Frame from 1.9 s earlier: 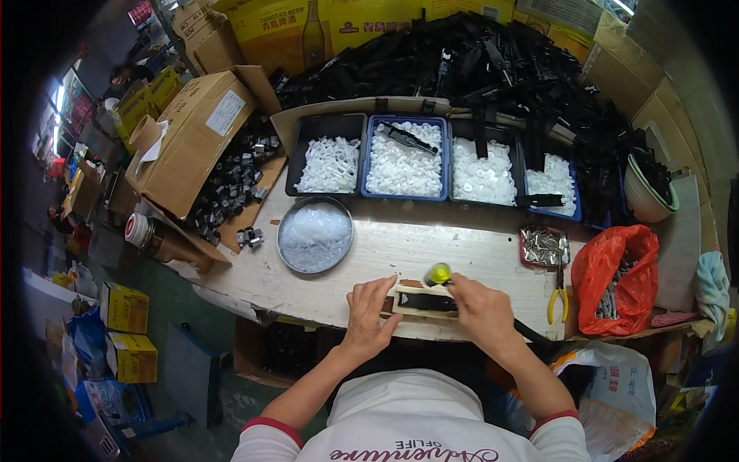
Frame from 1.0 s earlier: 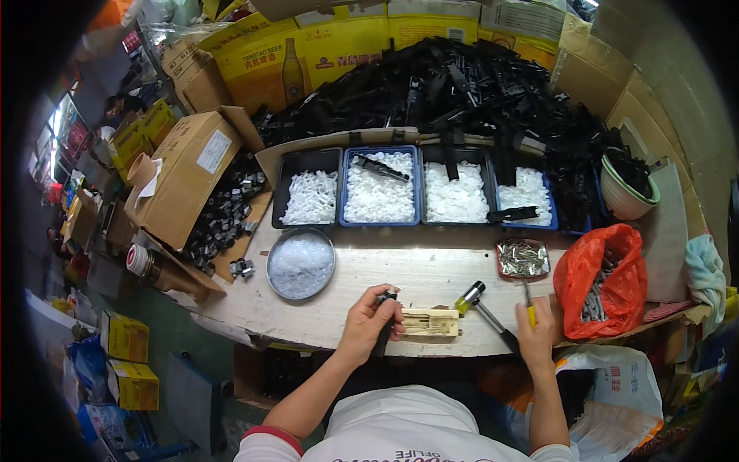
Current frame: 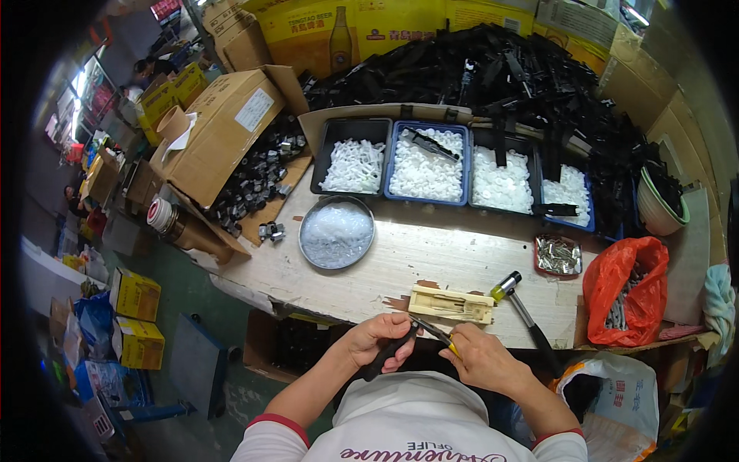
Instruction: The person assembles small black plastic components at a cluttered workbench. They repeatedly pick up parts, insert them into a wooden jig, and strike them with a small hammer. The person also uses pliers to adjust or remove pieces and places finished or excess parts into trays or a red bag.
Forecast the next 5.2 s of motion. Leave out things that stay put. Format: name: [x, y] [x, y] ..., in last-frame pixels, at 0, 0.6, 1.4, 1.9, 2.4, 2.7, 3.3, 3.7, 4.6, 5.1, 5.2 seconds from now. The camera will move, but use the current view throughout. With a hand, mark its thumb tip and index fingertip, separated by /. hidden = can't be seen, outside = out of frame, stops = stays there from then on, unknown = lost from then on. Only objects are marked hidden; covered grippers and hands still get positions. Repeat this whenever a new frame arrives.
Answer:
yellow-handled pliers: [441, 336] [571, 295] [578, 295] stops
black plastic housing: [555, 210] [555, 210] [544, 214] [467, 293] [436, 302] [435, 302] [442, 304] [453, 306] stops
small silver-black end cap: hidden hidden [270, 250] [328, 276] [383, 295] [417, 300] [428, 300] stops
small white plastic gear: hidden hidden hidden hidden hidden hidden hidden hidden [425, 163] [442, 179] [455, 228]
left hand: [405, 324]/[418, 331] [279, 254]/[274, 244] [277, 260]/[276, 250] [322, 279]/[325, 267] [377, 298]/[382, 289] [414, 304]/[416, 297] [425, 300]/[419, 295] [429, 214]/[419, 209] [427, 164]/[425, 161] [437, 185]/[443, 180] [449, 228]/[456, 221]
right hand: [442, 357]/[454, 347] [565, 302]/[572, 302] [538, 226]/[543, 208] [487, 322]/[475, 310] [455, 318]/[444, 310] [451, 316]/[441, 302] [462, 303]/[459, 288] [564, 287]/[572, 277] [557, 258]/[556, 255] [552, 263]/[549, 258] [532, 271]/[529, 264]

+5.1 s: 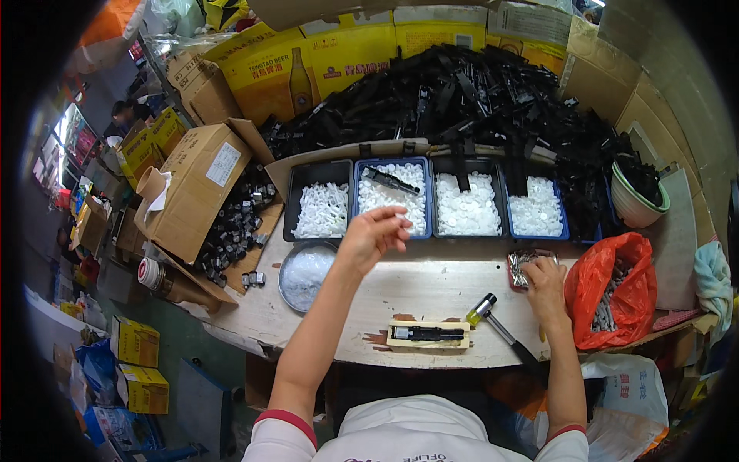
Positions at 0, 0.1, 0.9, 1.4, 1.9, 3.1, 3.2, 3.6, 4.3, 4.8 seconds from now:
small white plastic gear: [402, 215] [420, 261] [424, 322] [417, 327] [412, 327] hidden hidden hidden hidden hidden
small white plastic gear: hidden hidden hidden hidden hidden hidden hidden [459, 206] [438, 319] [431, 324]
small metal pin: hidden [498, 280] [428, 319] [420, 326] hidden hidden hidden hidden hidden hidden
left hand: [397, 222]/[404, 215] [413, 263]/[420, 255] [428, 333]/[431, 312] [415, 333]/[419, 319] [409, 336]/[414, 320] [470, 212]/[460, 210] [466, 212]/[460, 210] [457, 214]/[458, 208] [434, 324]/[442, 314] [428, 330]/[435, 319]
right hand: [527, 277]/[523, 272] [506, 289]/[501, 283] [437, 338]/[432, 330] [423, 329]/[425, 323] [422, 332]/[422, 329] [531, 272]/[529, 270] [532, 271]/[530, 269] [534, 267]/[535, 265] [451, 310]/[454, 310] [439, 315]/[441, 315]

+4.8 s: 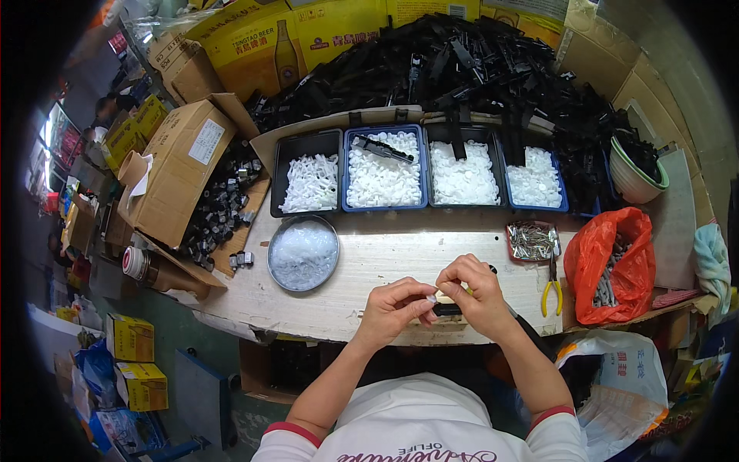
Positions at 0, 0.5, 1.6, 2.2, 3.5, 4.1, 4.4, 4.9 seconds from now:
small white plastic gear: hidden hidden hidden [524, 173] [443, 301] [430, 299] [426, 305] hidden
small metal pin: hidden hidden hidden hidden [454, 292] [433, 295] hidden hidden
left hand: [429, 304]/[436, 293] [420, 301]/[423, 293] [497, 241]/[495, 230] [521, 180]/[521, 180] [439, 305]/[445, 297] [426, 304]/[427, 297] [416, 309]/[416, 301] [421, 318]/[421, 313]
right hand: [440, 288]/[443, 288] [436, 301]/[436, 296] [527, 247]/[529, 242] [524, 242]/[523, 240] [462, 292]/[463, 289] [442, 306]/[441, 301] [440, 312]/[441, 306] [435, 315]/[437, 312]

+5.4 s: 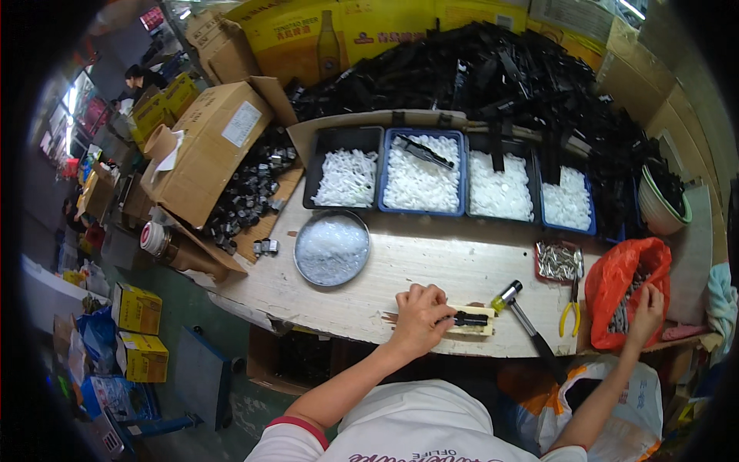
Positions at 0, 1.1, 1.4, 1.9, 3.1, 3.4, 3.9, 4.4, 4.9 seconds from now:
small white plastic lever: hidden [348, 166] [345, 194] hidden hidden hidden hidden hidden hidden
grey plastic strip: hidden hidden hidden [556, 282] [452, 314] [474, 319] [470, 321] stops
left hand: [450, 323]/[452, 314] [349, 163]/[350, 162] [347, 201]/[347, 195] [361, 250]/[360, 249] [432, 317]/[439, 309] [443, 322]/[446, 304] [447, 324]/[448, 304] [446, 325]/[448, 314] [443, 326]/[446, 322]
right hand: [646, 290]/[646, 285] [647, 281]/[643, 277] [642, 283]/[642, 274] [558, 291]/[558, 279] [463, 315]/[452, 313] [492, 320]/[490, 319] [485, 322]/[486, 324] [481, 321]/[485, 323] [478, 316]/[486, 313]

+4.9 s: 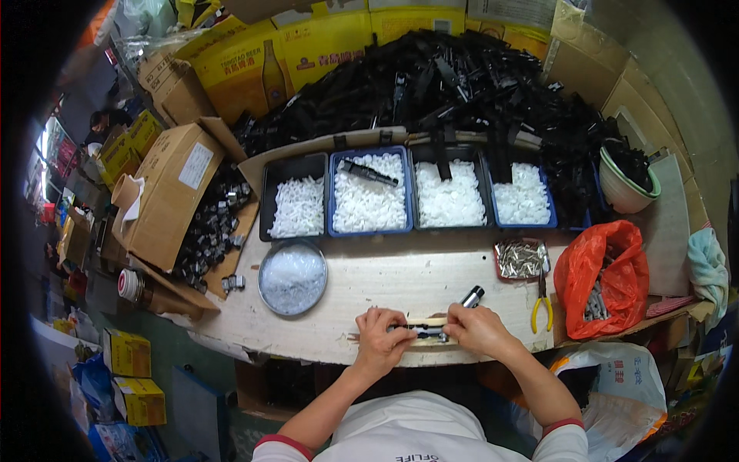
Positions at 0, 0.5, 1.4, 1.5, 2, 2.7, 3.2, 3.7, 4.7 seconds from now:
small hammer with yellow tip: [479, 304] [479, 304] [479, 304] [479, 304] [479, 304] [485, 357] [480, 362] [454, 339] [485, 321]
black plastic cover: [369, 173] [368, 174] [422, 323] [409, 329] [400, 332] [416, 330] [417, 327] [407, 330] [426, 323]
left hand: [412, 340]/[413, 336] [414, 343]/[415, 340] [375, 338]/[371, 324] [376, 340]/[373, 323] [390, 343]/[390, 323] [384, 343]/[420, 332] [388, 342]/[421, 331] [389, 337]/[398, 306] [413, 332]/[421, 308]
right hand: [446, 326]/[454, 321] [394, 187]/[396, 180] [433, 334]/[432, 314] [427, 340]/[424, 321] [420, 341]/[416, 322] [474, 343]/[473, 330] [461, 348]/[466, 341] [431, 329]/[437, 324] [522, 308]/[529, 300]

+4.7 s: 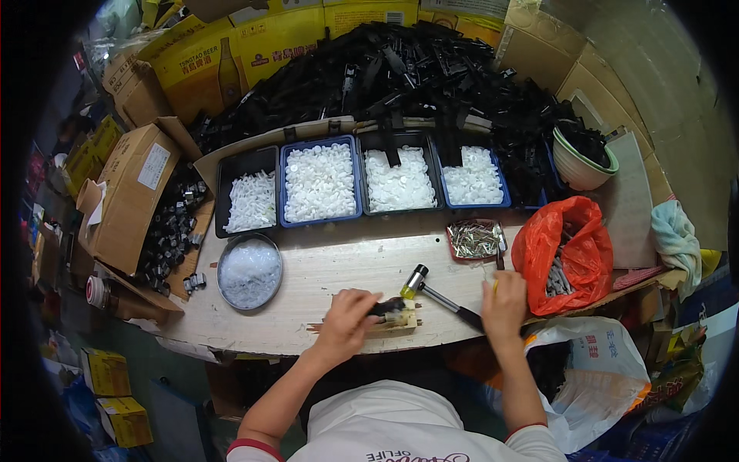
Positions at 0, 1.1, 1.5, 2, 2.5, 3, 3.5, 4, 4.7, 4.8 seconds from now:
yellow-handled pliers: [500, 268] [370, 337] [358, 357] [470, 281] [478, 278] [487, 276] [496, 273] stops
black plastic cover: [382, 307] [338, 337] [319, 381] hidden hidden hidden hidden hidden hidden hidden
black plastic housing: [390, 146] [390, 146] [390, 146] [390, 146] [390, 146] [388, 146] [372, 214] [380, 317] [366, 318] [363, 317]
small silver-black end cap: hidden [186, 286] [186, 286] [186, 286] [195, 281] [197, 292] [194, 307] [308, 320] [344, 318] [343, 318]
left hand: [371, 318]/[377, 293] [350, 331]/[346, 316] [324, 349]/[339, 353] [222, 331]/[212, 323] [212, 291]/[206, 283] [219, 306]/[212, 295] [204, 311]/[201, 303] [317, 327]/[314, 311] [345, 316]/[342, 310] [343, 317]/[340, 314]
right hand: [482, 289]/[488, 280] [381, 353]/[393, 344] [377, 370]/[387, 358] [465, 284]/[474, 279] [477, 248]/[479, 242] [395, 152]/[385, 145] [387, 227]/[380, 217] [350, 340]/[346, 312] [377, 319]/[377, 308] [377, 318]/[376, 308]

